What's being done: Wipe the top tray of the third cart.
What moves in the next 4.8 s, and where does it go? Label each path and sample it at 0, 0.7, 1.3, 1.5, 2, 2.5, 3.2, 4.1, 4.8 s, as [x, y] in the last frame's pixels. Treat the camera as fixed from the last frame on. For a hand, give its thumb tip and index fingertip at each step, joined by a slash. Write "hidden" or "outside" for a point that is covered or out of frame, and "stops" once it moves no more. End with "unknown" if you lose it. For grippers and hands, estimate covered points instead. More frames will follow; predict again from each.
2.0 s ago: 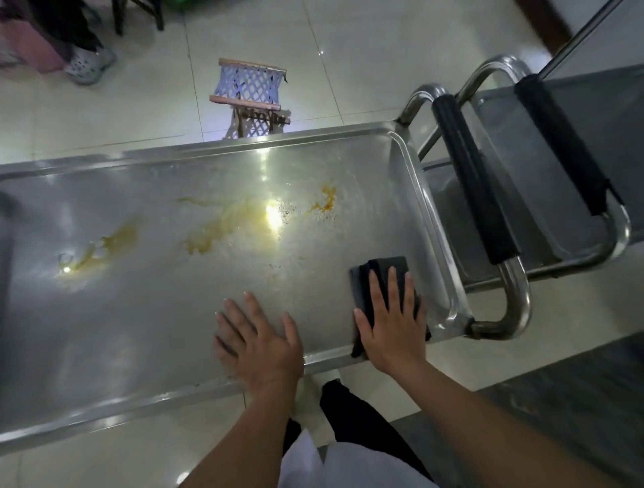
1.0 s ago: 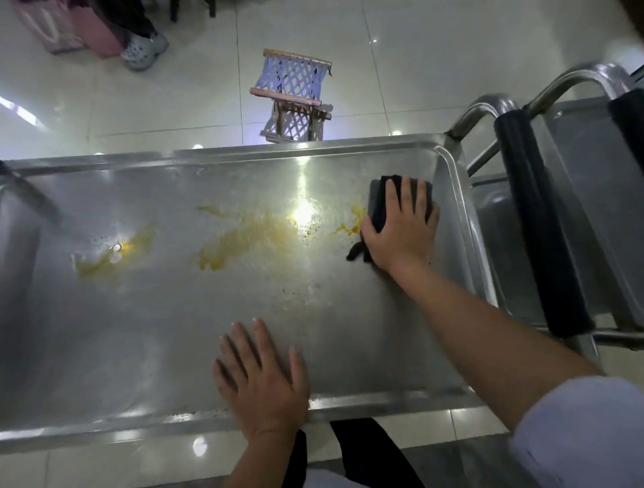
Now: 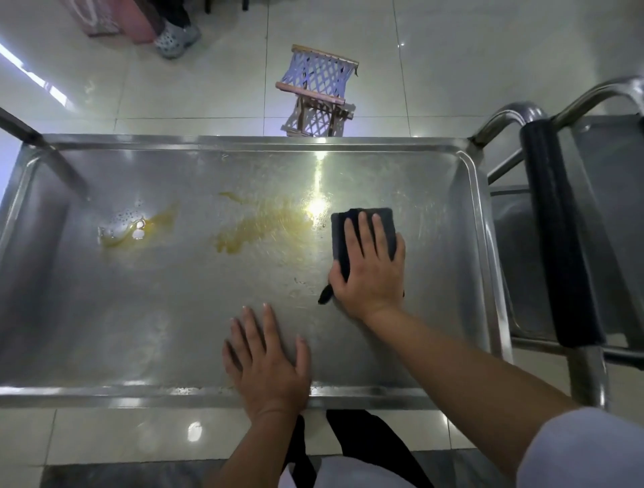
dark gray cleaning cloth: [364, 251] [367, 341] [365, 345] [366, 341] [371, 281] [346, 178] [337, 246] [337, 280] [295, 165]
left hand: [298, 340]/[262, 308] [296, 342]/[264, 311] [236, 340]/[215, 302] [239, 339]/[217, 302] [247, 331]/[226, 293] [251, 327]/[227, 289] stops
right hand: [339, 262]/[353, 222] [337, 349]/[362, 306] [332, 348]/[359, 315] [336, 339]/[360, 299] [343, 280]/[366, 246] [319, 179]/[337, 151] [312, 258]/[326, 224] [310, 293]/[326, 255] [284, 187]/[276, 154]

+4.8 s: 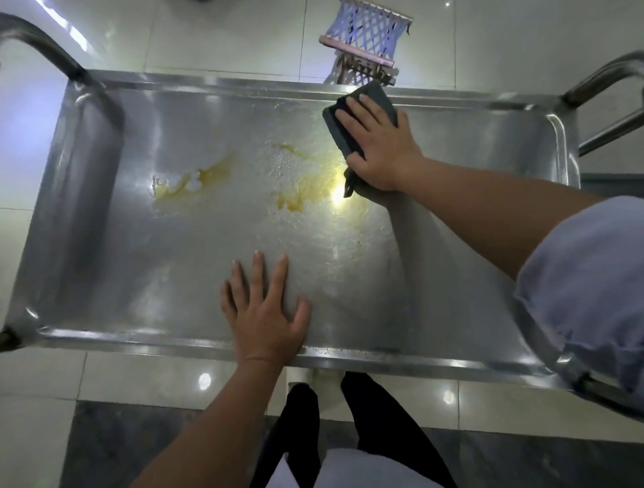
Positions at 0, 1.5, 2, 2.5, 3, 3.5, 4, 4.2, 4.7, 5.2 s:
dark gray cleaning cloth: [362, 129] [337, 357] [440, 368] [383, 354] [379, 304] [379, 310] [331, 267] [273, 271] [286, 272] [346, 309]
left hand: [301, 298]/[279, 258] [298, 300]/[280, 260] [289, 306]/[281, 261] [212, 318]/[195, 275] [214, 294]/[182, 258] [220, 276]/[205, 243] [280, 234]/[287, 230] [248, 213]/[260, 218] [207, 256]/[217, 241] [267, 345]/[288, 338]
right hand: [349, 152]/[341, 114] [302, 384]/[308, 344] [413, 388]/[421, 345] [373, 343]/[384, 318] [336, 322]/[364, 277] [392, 278]/[386, 267] [394, 227]/[378, 210] [326, 280]/[319, 249] [346, 237]/[329, 226] [409, 343]/[375, 340]

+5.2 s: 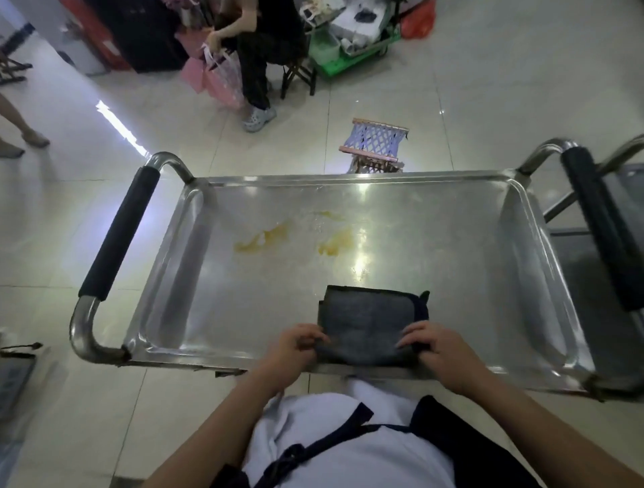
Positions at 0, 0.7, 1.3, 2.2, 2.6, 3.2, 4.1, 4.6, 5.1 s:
dark gray cleaning cloth: [370, 325] [373, 334] [371, 342] [370, 340] [371, 340] [368, 342] [339, 356] [315, 357] [307, 284]
left hand: [312, 356]/[328, 347] [335, 337]/[321, 326] [323, 352]/[317, 339] [354, 353]/[336, 311] [321, 354]/[317, 382] [341, 371]/[342, 374] [317, 358]/[323, 325] [284, 328]/[290, 316] [281, 295]/[281, 281]
right hand: [424, 354]/[396, 350] [417, 326]/[424, 320] [410, 341]/[418, 334] [371, 336]/[386, 302] [369, 314]/[372, 299] [371, 319]/[372, 311] [374, 371]/[368, 336] [354, 342]/[355, 340] [382, 285]/[344, 284]

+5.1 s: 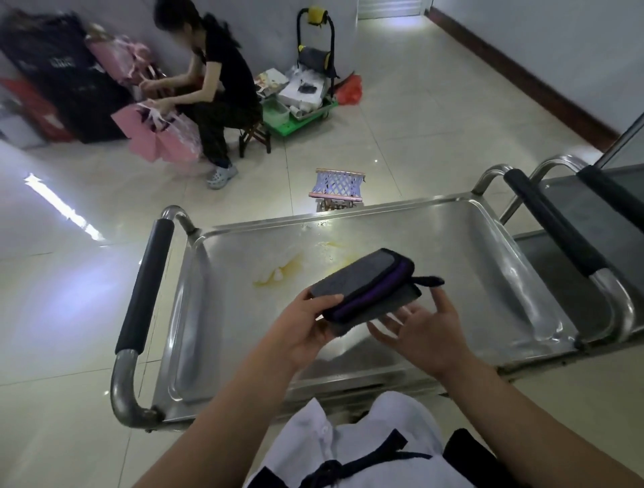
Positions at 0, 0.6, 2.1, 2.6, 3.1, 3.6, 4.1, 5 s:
dark gray cleaning cloth: [364, 290] [358, 283] [374, 272] [375, 369] [378, 350] [370, 236] [353, 260] [359, 375]
left hand: [345, 303]/[337, 293] [319, 250]/[321, 253] [284, 324]/[244, 312] [286, 350]/[245, 315] [284, 359]/[246, 316] [286, 359]/[248, 313] [285, 359]/[247, 315] [283, 362]/[247, 320]
right hand: [422, 281]/[386, 290] [363, 269]/[355, 277] [360, 285]/[353, 262] [354, 388]/[349, 358] [364, 324]/[376, 327] [353, 230]/[357, 223] [341, 265]/[331, 253] [337, 387]/[333, 361]

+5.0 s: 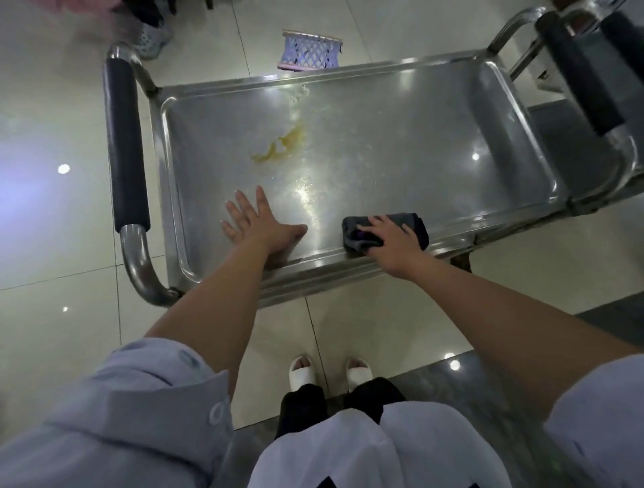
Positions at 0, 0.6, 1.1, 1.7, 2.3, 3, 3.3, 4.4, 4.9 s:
dark gray cleaning cloth: [384, 233] [438, 185] [336, 94] [353, 162] [366, 243] [353, 129] [318, 86] [355, 234] [342, 166]
left hand: [307, 227]/[258, 189] [308, 224]/[259, 187] [307, 227]/[257, 184] [306, 225]/[256, 186] [301, 226]/[258, 185] [164, 186]/[122, 143] [161, 189]/[121, 148] [260, 233]/[239, 208] [250, 233]/[219, 217]
right hand: [364, 246]/[355, 224] [414, 189]/[418, 169] [317, 100]/[312, 84] [339, 178]/[324, 161] [350, 262]/[337, 246] [332, 129]/[334, 114] [300, 91]/[296, 77] [353, 268]/[328, 249] [328, 185]/[317, 161]

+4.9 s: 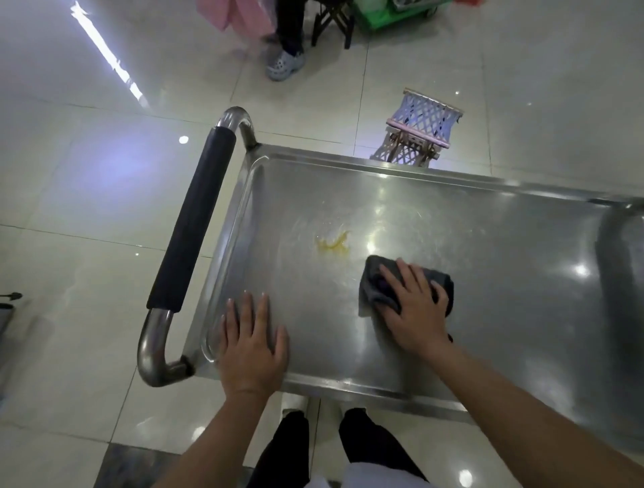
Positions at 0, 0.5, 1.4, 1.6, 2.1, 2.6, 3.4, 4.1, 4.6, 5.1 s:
dark gray cleaning cloth: [406, 288] [369, 195] [379, 313] [396, 226] [328, 222] [339, 352] [339, 355] [326, 178] [255, 224] [238, 355]
left hand: [280, 327]/[258, 295] [281, 326]/[259, 293] [280, 327]/[259, 293] [282, 327]/[260, 294] [281, 328]/[261, 295] [279, 327]/[260, 294] [193, 280]/[190, 242] [210, 285]/[184, 237] [199, 284]/[185, 237] [201, 279]/[185, 237]
right hand: [382, 303]/[381, 268] [343, 206]/[349, 176] [377, 346]/[350, 309] [370, 237]/[374, 206] [301, 243]/[304, 208] [316, 393]/[310, 343] [330, 393]/[314, 362] [292, 186]/[308, 158] [225, 244]/[227, 208] [228, 399]/[212, 360]

